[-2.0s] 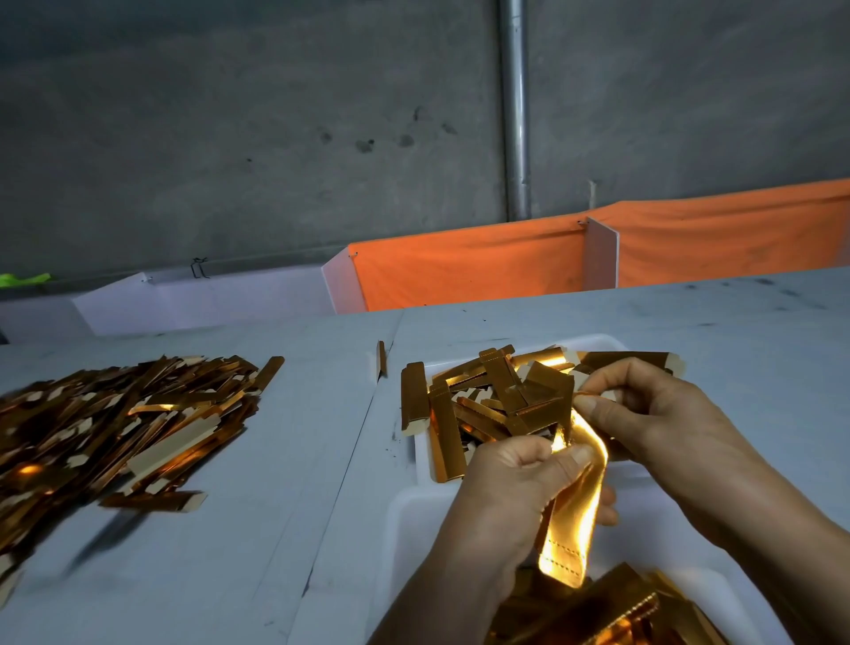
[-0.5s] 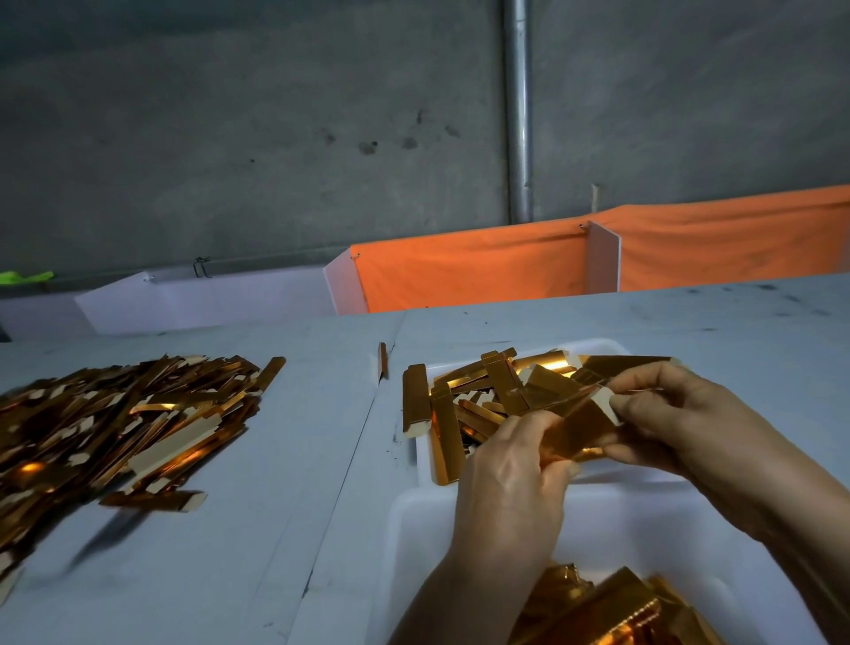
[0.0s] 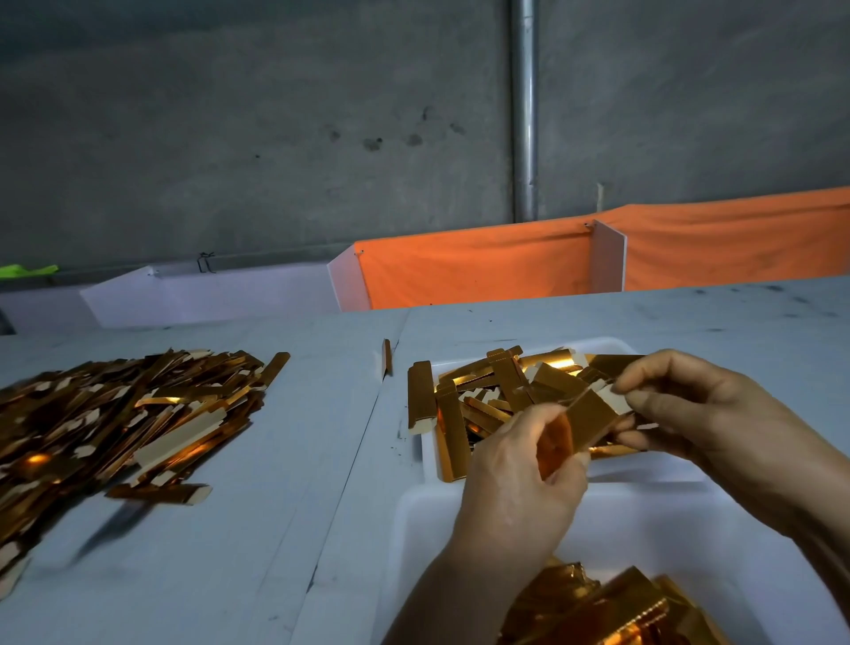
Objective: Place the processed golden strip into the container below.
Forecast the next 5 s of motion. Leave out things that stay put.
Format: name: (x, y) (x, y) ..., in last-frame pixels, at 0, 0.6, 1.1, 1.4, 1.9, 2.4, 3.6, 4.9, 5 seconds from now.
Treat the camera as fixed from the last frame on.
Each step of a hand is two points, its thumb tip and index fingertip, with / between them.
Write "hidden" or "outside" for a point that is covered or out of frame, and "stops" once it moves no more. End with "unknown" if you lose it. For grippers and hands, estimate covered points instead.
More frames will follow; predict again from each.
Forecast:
golden foil carton strip: (574, 428) (581, 427) (580, 442) (579, 441) (580, 441) (580, 459) (592, 458) (609, 463) (611, 460)
left hand: (595, 448)/(570, 389) (595, 451)/(580, 401) (604, 465)/(592, 403) (601, 463)/(592, 403) (605, 466)/(607, 410) (611, 480)/(608, 419) (606, 486)/(603, 427) (608, 478)/(636, 428) (596, 468)/(635, 419)
right hand: (625, 400)/(613, 400) (638, 408)/(605, 395) (614, 427)/(623, 435) (638, 387)/(606, 417) (624, 411)/(614, 418) (614, 448)/(605, 439) (650, 445)/(607, 429) (590, 434)/(558, 455) (595, 417)/(558, 442)

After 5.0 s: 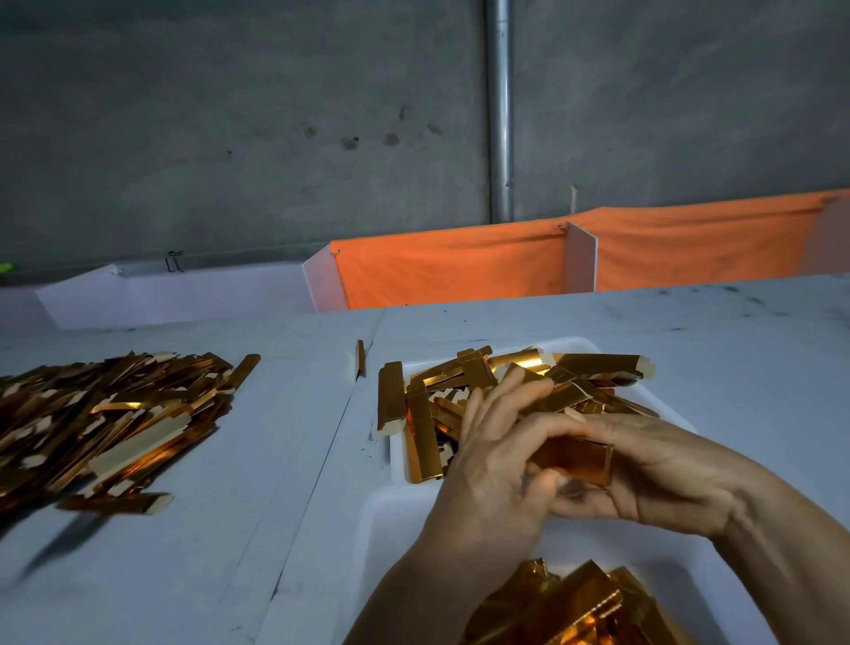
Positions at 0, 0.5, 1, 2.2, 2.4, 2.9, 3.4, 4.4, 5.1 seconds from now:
golden foil carton strip: (568, 457) (525, 433) (526, 429) (520, 433) (522, 440) (523, 442) (530, 450) (535, 450) (567, 503)
left hand: (554, 466)/(591, 417) (513, 434)/(533, 381) (564, 438)/(546, 406) (554, 450)/(549, 397) (560, 458)/(554, 399) (553, 461)/(546, 398) (560, 471)/(556, 405) (564, 471)/(560, 429) (594, 520)/(579, 484)
right hand: (553, 416)/(519, 441) (557, 428)/(535, 410) (544, 415)/(538, 422) (566, 424)/(550, 419) (567, 429)/(557, 431) (570, 405)/(544, 413) (559, 445)/(554, 433) (560, 417)/(553, 424) (567, 448)/(561, 473)

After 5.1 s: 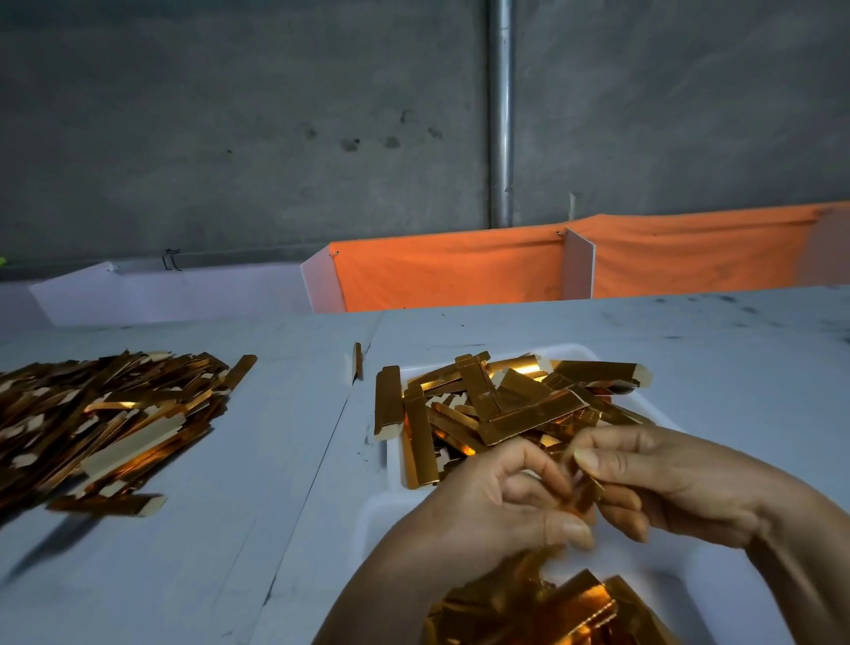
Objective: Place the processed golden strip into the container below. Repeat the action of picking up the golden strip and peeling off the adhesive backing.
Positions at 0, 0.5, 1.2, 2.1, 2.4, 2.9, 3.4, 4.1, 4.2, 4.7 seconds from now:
golden foil carton strip: hidden hidden (556, 414) (558, 435) (561, 434) (551, 445) (555, 443) (556, 459) (558, 462) (555, 484)
left hand: (592, 529)/(576, 493) (578, 543)/(582, 544) (529, 434)/(509, 411) (599, 477)/(581, 420) (583, 481)/(582, 443) (566, 473)/(569, 431) (564, 465)/(543, 387) (559, 478)/(559, 403) (554, 482)/(559, 407) (552, 487)/(562, 416)
right hand: (566, 456)/(559, 482) (527, 441)/(514, 421) (556, 399)/(533, 401) (568, 450)/(536, 422) (557, 459)/(544, 437) (585, 422)/(579, 444) (582, 418)/(567, 449) (574, 480)/(550, 479) (573, 479)/(548, 483) (570, 495)/(552, 492)

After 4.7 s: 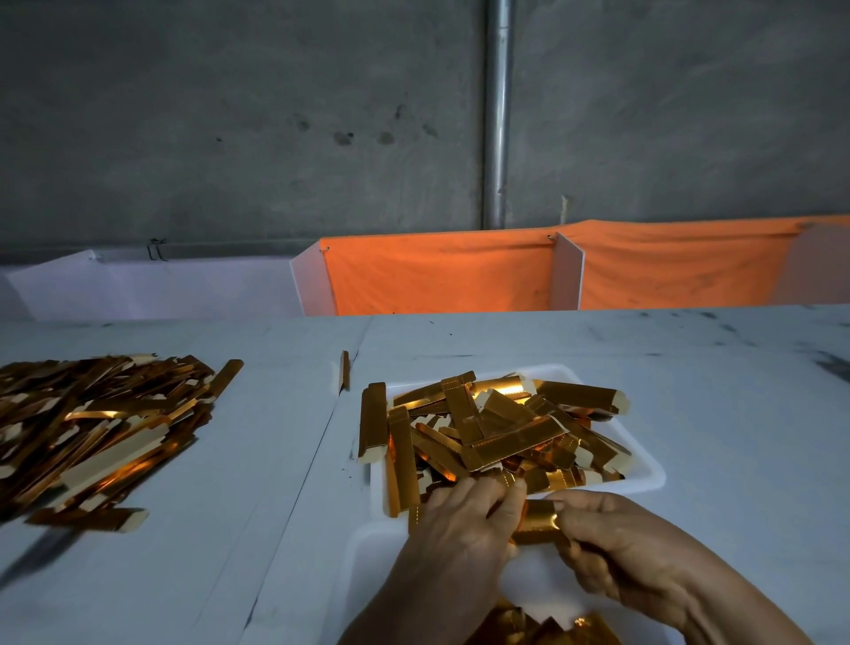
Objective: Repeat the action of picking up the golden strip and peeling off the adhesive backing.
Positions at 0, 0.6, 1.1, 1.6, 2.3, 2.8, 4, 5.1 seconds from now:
golden foil carton strip: (531, 521) (536, 537) (543, 524) (515, 500) (512, 499) (512, 502) (516, 517) (528, 528)
left hand: (527, 526)/(540, 455) (536, 540)/(552, 477) (538, 531)/(554, 473) (530, 517)/(536, 466) (528, 525)/(531, 472) (532, 532)/(532, 475) (540, 540)/(546, 482) (532, 543)/(559, 511)
right hand: (545, 530)/(528, 528) (528, 555)/(511, 544) (545, 519)/(519, 519) (559, 478)/(540, 495) (562, 471)/(558, 485) (554, 493)/(546, 490) (556, 517)/(544, 497) (556, 525)/(544, 507)

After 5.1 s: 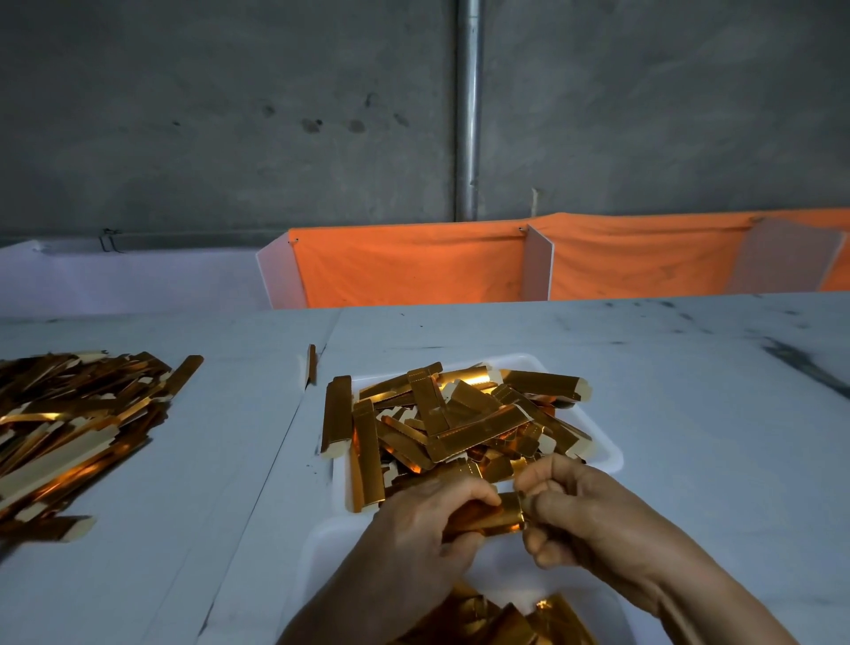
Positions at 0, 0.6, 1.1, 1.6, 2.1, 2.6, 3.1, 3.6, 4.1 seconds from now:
golden foil carton strip: (489, 516) (485, 511) (479, 502) (499, 513) (488, 470) (502, 489) (489, 483) (497, 488) (489, 505)
left hand: (493, 531)/(518, 498) (500, 534)/(521, 478) (496, 528)/(509, 460) (481, 509)/(535, 429) (490, 490)/(487, 432) (497, 482)/(497, 423) (504, 487)/(483, 414) (496, 479)/(519, 455) (482, 473)/(502, 466)
right hand: (517, 511)/(506, 495) (522, 481)/(502, 483) (509, 487)/(493, 484) (522, 538)/(471, 478) (463, 531)/(492, 480) (523, 450)/(504, 463) (495, 476)/(502, 482) (501, 495)/(490, 498) (500, 494)/(489, 490)

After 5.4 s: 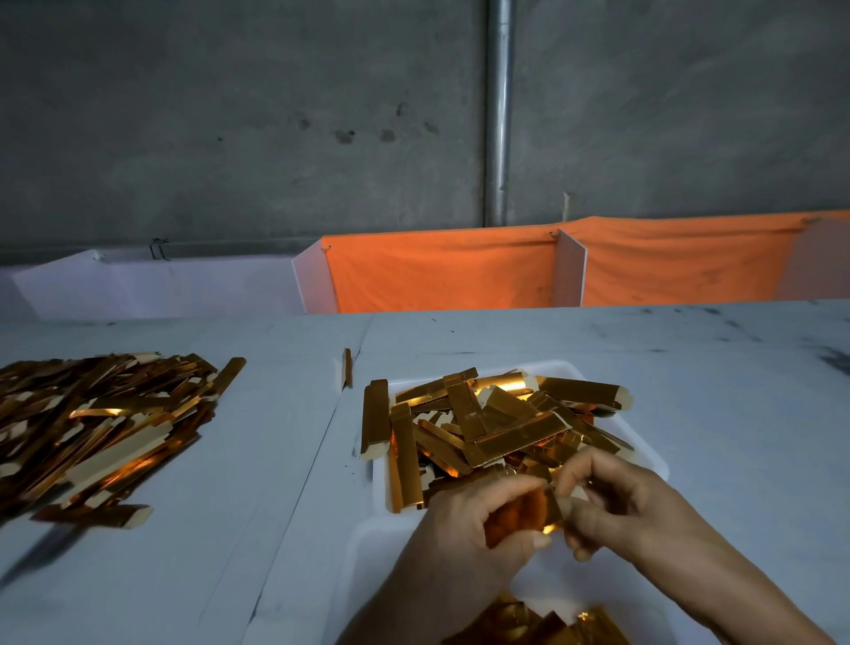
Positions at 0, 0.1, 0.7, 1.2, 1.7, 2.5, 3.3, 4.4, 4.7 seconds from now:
golden foil carton strip: (523, 513) (524, 518) (516, 521) (524, 522) (525, 522) (533, 527) (524, 521) (494, 585) (494, 585)
left hand: (564, 532)/(567, 475) (564, 534)/(561, 477) (558, 539)/(550, 482) (560, 541)/(541, 477) (554, 541)/(562, 505) (563, 548)/(578, 513) (560, 545)/(553, 503) (487, 468)/(489, 465) (480, 478)/(487, 468)
right hand: (554, 508)/(552, 508) (551, 515)/(553, 512) (550, 519)/(543, 508) (553, 509)/(545, 501) (550, 502)/(540, 495) (566, 518)/(551, 503) (581, 520)/(540, 495) (570, 459)/(549, 459) (528, 451)/(513, 411)

